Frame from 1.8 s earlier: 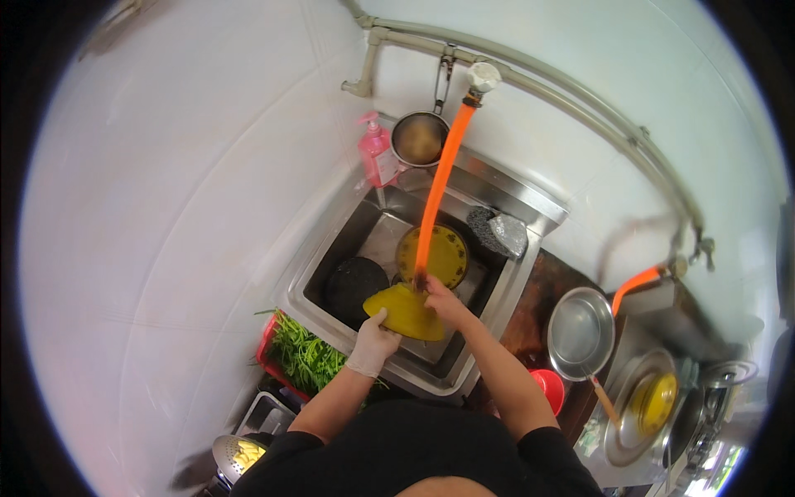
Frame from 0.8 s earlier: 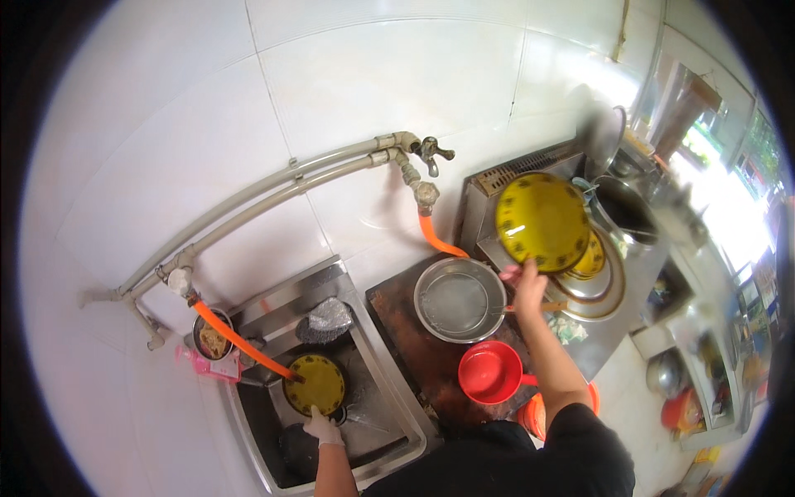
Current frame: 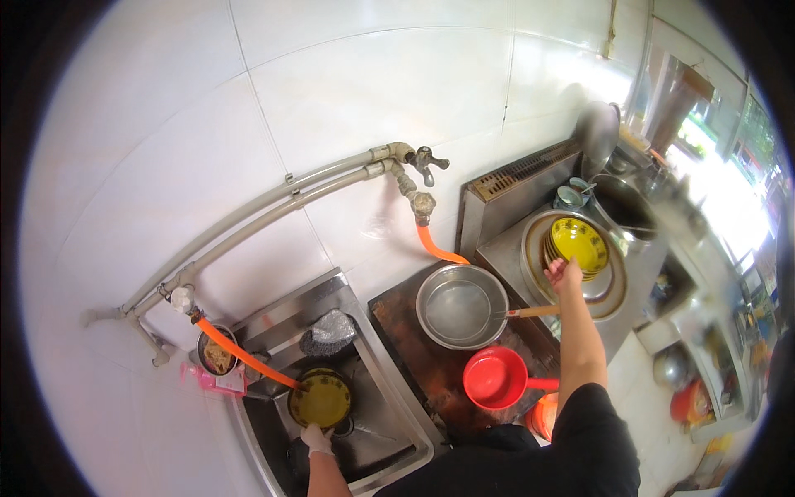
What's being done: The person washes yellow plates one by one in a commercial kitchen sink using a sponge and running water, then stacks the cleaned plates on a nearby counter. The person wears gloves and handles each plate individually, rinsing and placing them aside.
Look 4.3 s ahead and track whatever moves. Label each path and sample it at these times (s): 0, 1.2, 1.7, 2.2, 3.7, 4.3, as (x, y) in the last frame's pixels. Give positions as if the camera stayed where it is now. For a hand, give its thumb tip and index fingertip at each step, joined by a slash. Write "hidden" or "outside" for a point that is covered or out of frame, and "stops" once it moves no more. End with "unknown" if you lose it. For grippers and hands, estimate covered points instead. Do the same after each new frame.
yellow patterned bowl: (319, 400) (282, 411) (313, 405) (309, 414) (340, 444) (332, 444)
long orange faucet hose: (244, 357) (244, 357) (244, 357) (244, 357) (243, 385) (250, 366)
left hand: (316, 421)/(312, 417) (294, 428)/(291, 432) (324, 435)/(313, 431) (323, 442)/(313, 440) (339, 449)/(340, 441) (318, 458)/(316, 449)
right hand: (574, 257)/(559, 260) (358, 423)/(361, 425) (371, 415)/(374, 410) (343, 420)/(345, 413) (326, 426)/(301, 426) (347, 413)/(318, 404)

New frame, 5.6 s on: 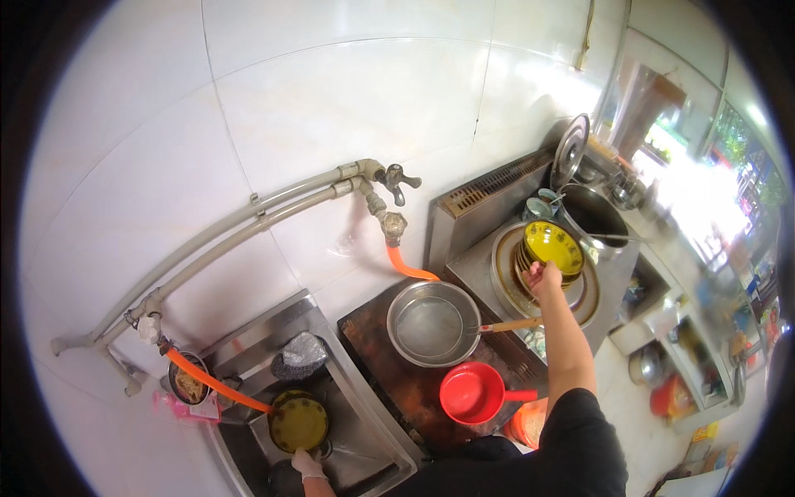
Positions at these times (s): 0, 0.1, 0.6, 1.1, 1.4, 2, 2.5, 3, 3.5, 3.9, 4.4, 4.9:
yellow patterned bowl: (298, 422) (297, 427) (274, 427) (286, 435) (299, 441) (287, 441) (291, 447) (329, 460) (328, 467) (303, 474) (369, 346) (562, 242)
long orange faucet hose: (216, 386) (216, 386) (216, 386) (216, 386) (216, 386) (216, 386) (216, 386) (224, 411) (226, 406) (216, 385) stops
left hand: (297, 442)/(301, 442) (287, 443)/(290, 443) (274, 453)/(260, 449) (292, 462)/(283, 459) (308, 468)/(298, 466) (318, 469)/(284, 464) (316, 478)/(308, 468) (341, 461)/(341, 456) (317, 469)/(316, 458) (294, 486)/(292, 473) (297, 432)/(293, 415) (313, 440)/(316, 446)
right hand: (548, 261)/(539, 262) (548, 261)/(537, 263) (451, 322)/(445, 331) (357, 437)/(355, 428) (325, 445)/(331, 436) (314, 420)/(308, 416) (299, 414)/(290, 411) (303, 446)/(293, 449) (321, 458)/(299, 456) (341, 436)/(314, 421) (399, 360)/(389, 363) (558, 255)/(547, 259)

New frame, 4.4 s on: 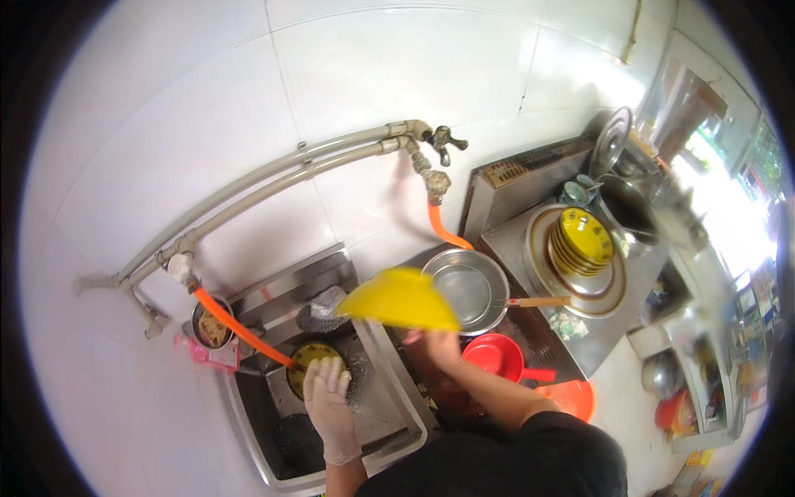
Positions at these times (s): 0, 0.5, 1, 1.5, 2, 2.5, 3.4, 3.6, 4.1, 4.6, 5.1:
yellow patterned bowl: (400, 301) (596, 225) (591, 235) stops
yellow patterned bowl: (316, 369) (318, 374) (318, 375) (286, 386) (307, 379) (311, 386) (306, 374) (309, 391) (342, 415) (339, 418) (311, 419)
long orange faucet hose: (240, 332) (240, 332) (240, 332) (240, 332) (240, 332) (240, 332) (240, 332) (240, 332) (241, 350) (246, 350) (239, 329)
left hand: (316, 381)/(314, 365) (327, 397)/(330, 404) (331, 394)/(334, 401) (278, 391)/(273, 395) (307, 409)/(301, 401) (315, 417)/(307, 413) (324, 405)/(295, 407) (328, 428)/(311, 413) (330, 416)/(331, 410) (326, 427)/(327, 418) (299, 429)/(296, 419)
right hand: (427, 319)/(416, 322) (590, 239)/(580, 241) (589, 242)/(572, 251) (470, 329)/(468, 333) (588, 250)/(594, 250) (569, 252)/(574, 238) (340, 371)/(337, 364) (333, 366)/(324, 360) (309, 402)/(290, 400) (329, 414)/(307, 404) (358, 413)/(336, 394)

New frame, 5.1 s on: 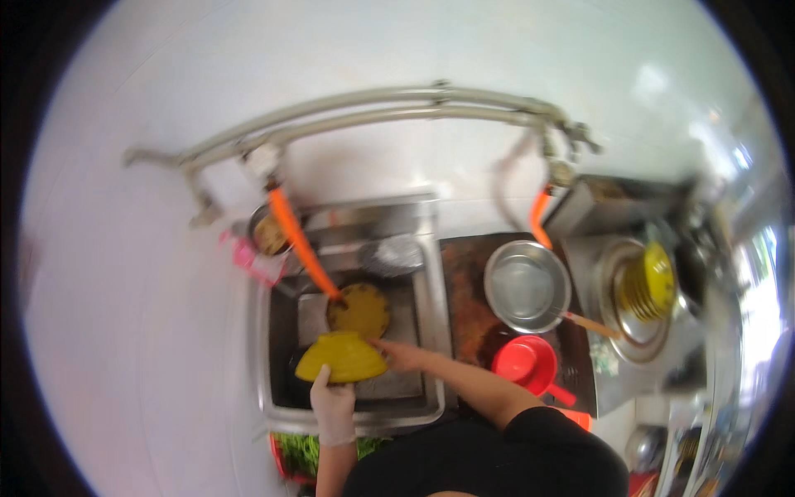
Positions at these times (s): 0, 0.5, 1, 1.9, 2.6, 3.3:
yellow patterned bowl: (340, 359) (553, 265) (668, 271) (662, 279) stops
yellow patterned bowl: (358, 312) (358, 312) (355, 314) (333, 321) (347, 313) (350, 315)
left hand: (323, 366)/(323, 354) (378, 318)/(376, 309) (361, 329)/(368, 335) (316, 343)/(306, 332) (337, 342)/(326, 332) (358, 354)/(348, 351)
right hand: (384, 367)/(369, 341) (557, 299)/(548, 292) (660, 290)/(650, 285) (500, 343)/(498, 346) (377, 340)/(385, 333) (381, 322)/(380, 320)

